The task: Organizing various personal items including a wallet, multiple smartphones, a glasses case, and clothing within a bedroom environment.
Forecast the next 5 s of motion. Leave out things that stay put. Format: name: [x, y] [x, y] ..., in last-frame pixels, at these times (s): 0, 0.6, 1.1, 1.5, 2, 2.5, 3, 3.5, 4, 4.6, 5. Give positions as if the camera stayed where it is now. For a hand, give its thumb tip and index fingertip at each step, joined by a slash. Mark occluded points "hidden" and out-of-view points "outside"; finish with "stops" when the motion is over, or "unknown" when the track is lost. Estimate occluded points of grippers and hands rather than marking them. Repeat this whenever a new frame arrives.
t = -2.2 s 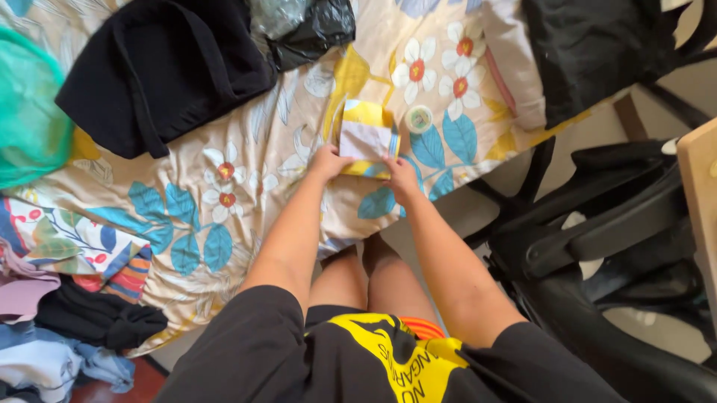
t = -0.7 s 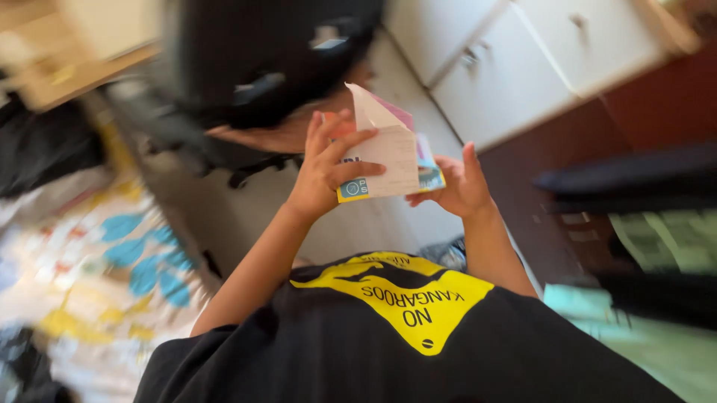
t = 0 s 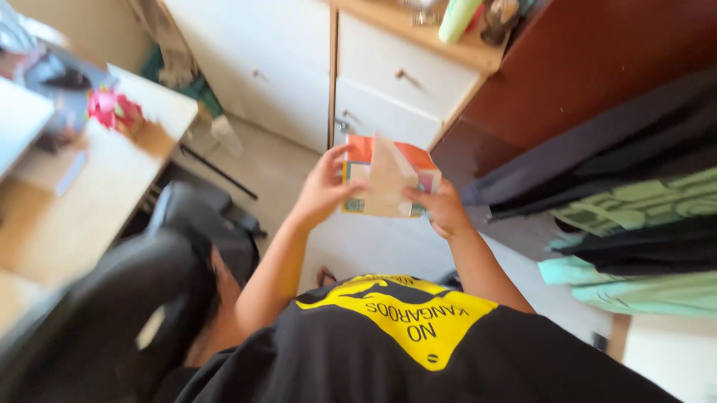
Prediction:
colorful booklet with white paper slips: [388, 179] [348, 103] [282, 29] outside outside outside hidden hidden hidden hidden hidden
left hand: [363, 187]/[354, 149] [341, 69]/[337, 73] [254, 11]/[256, 17] outside outside [249, 112]/[246, 122] [289, 202]/[286, 213] [384, 335]/[376, 345] outside outside outside
right hand: [407, 188]/[408, 170] [366, 92]/[356, 80] outside outside outside [209, 49]/[201, 56] [286, 168]/[272, 182] [378, 326]/[365, 340] outside outside outside

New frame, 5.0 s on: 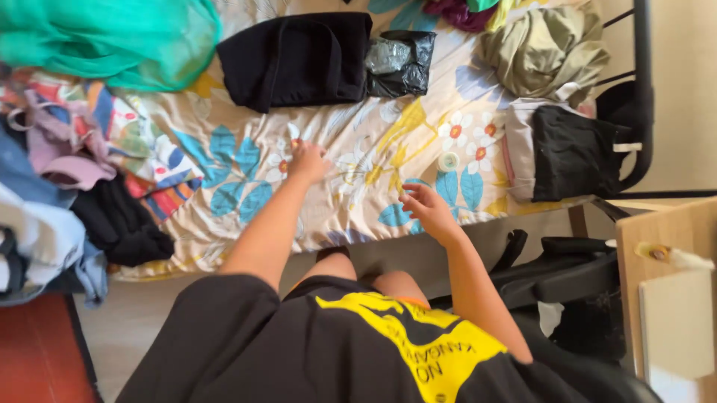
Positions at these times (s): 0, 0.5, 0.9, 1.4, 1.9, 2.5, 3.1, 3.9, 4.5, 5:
black fabric bag with handles: [296, 62] [296, 67] [355, 96] [391, 115] [389, 122] [366, 149] [376, 147] [354, 142] [353, 210] [349, 168]
left hand: [332, 164]/[326, 154] [318, 105]/[326, 98] [381, 85]/[391, 72] [397, 173]/[381, 111] [372, 160]/[377, 140] [344, 187]/[341, 183] [318, 133]/[311, 120] [374, 156]/[376, 154] [386, 162]/[387, 160] [364, 175]/[366, 174]
right hand: [403, 202]/[401, 191] [383, 153]/[383, 150] [384, 135]/[393, 127] [410, 125]/[407, 135] [380, 154]/[387, 164] [401, 135]/[383, 147] [430, 136]/[448, 103] [387, 152]/[392, 141] [382, 181]/[386, 164] [382, 178]/[389, 171]

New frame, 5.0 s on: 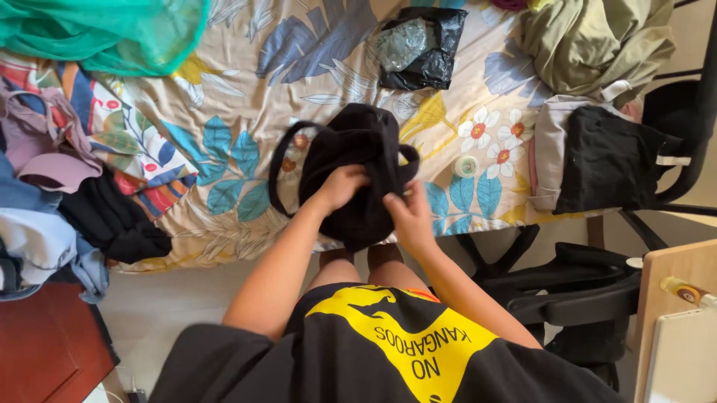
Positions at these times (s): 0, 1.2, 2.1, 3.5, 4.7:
black fabric bag with handles: [353, 170] [348, 179] [356, 164] [320, 153] [279, 378]
left hand: [368, 179]/[371, 175] [368, 176]/[387, 176] [353, 202]/[335, 166] [299, 164]/[246, 136] outside/[223, 393]
right hand: [388, 197]/[397, 187] [373, 196]/[390, 185] [397, 171]/[389, 169] [357, 164]/[392, 135] [253, 324]/[239, 328]

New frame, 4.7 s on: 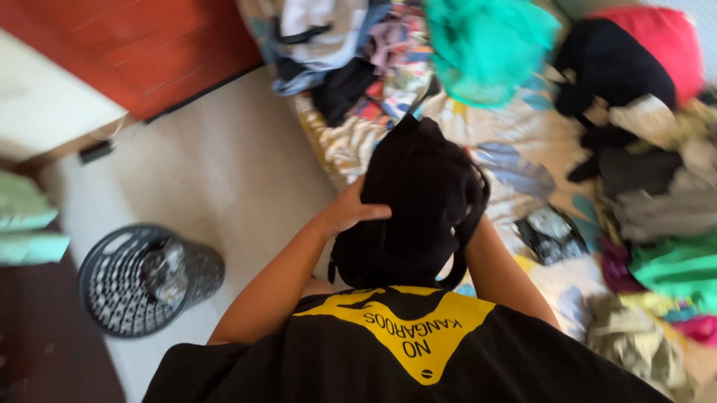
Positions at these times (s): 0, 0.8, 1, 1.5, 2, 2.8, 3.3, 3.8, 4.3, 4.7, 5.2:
black fabric bag with handles: [412, 207] [166, 222] [116, 187] outside outside outside outside outside outside outside outside
left hand: [390, 223]/[392, 174] [145, 182]/[172, 196] [77, 153]/[125, 162] outside outside outside outside outside outside outside outside
right hand: [451, 174]/[424, 171] [214, 121]/[199, 125] [144, 78]/[132, 86] outside outside outside outside unknown

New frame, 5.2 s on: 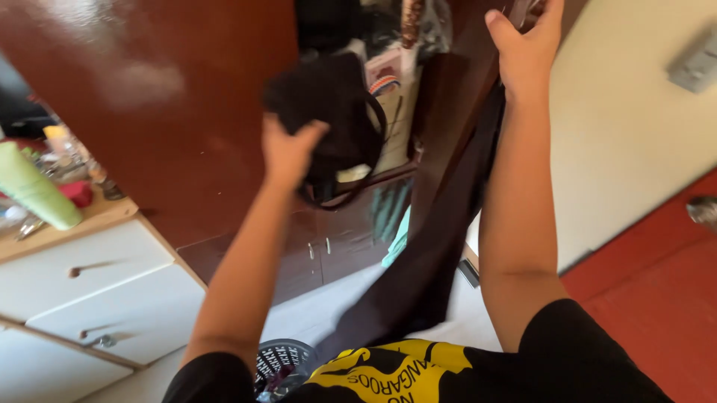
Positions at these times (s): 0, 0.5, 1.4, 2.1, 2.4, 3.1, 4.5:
black fabric bag with handles: [325, 118] [441, 152] outside outside outside hidden hidden
glossy brown wardrobe door: [459, 112] [530, 24] [530, 24] [530, 24] [530, 24] [530, 24] [372, 114]
black cardigan over green patterned shirt on hanger: [437, 235] [511, 235] [511, 235] [511, 235] [511, 235] [511, 235] [320, 139]
left hand: [321, 124]/[294, 99] [455, 163]/[438, 137] outside outside [340, 6]/outside [413, 198]/[417, 189] [318, 210]/[285, 193]
right hand: [493, 9]/outside [434, 154]/[462, 111] outside outside [347, 20]/[344, 0] [502, 202]/[537, 171] [303, 141]/[319, 105]

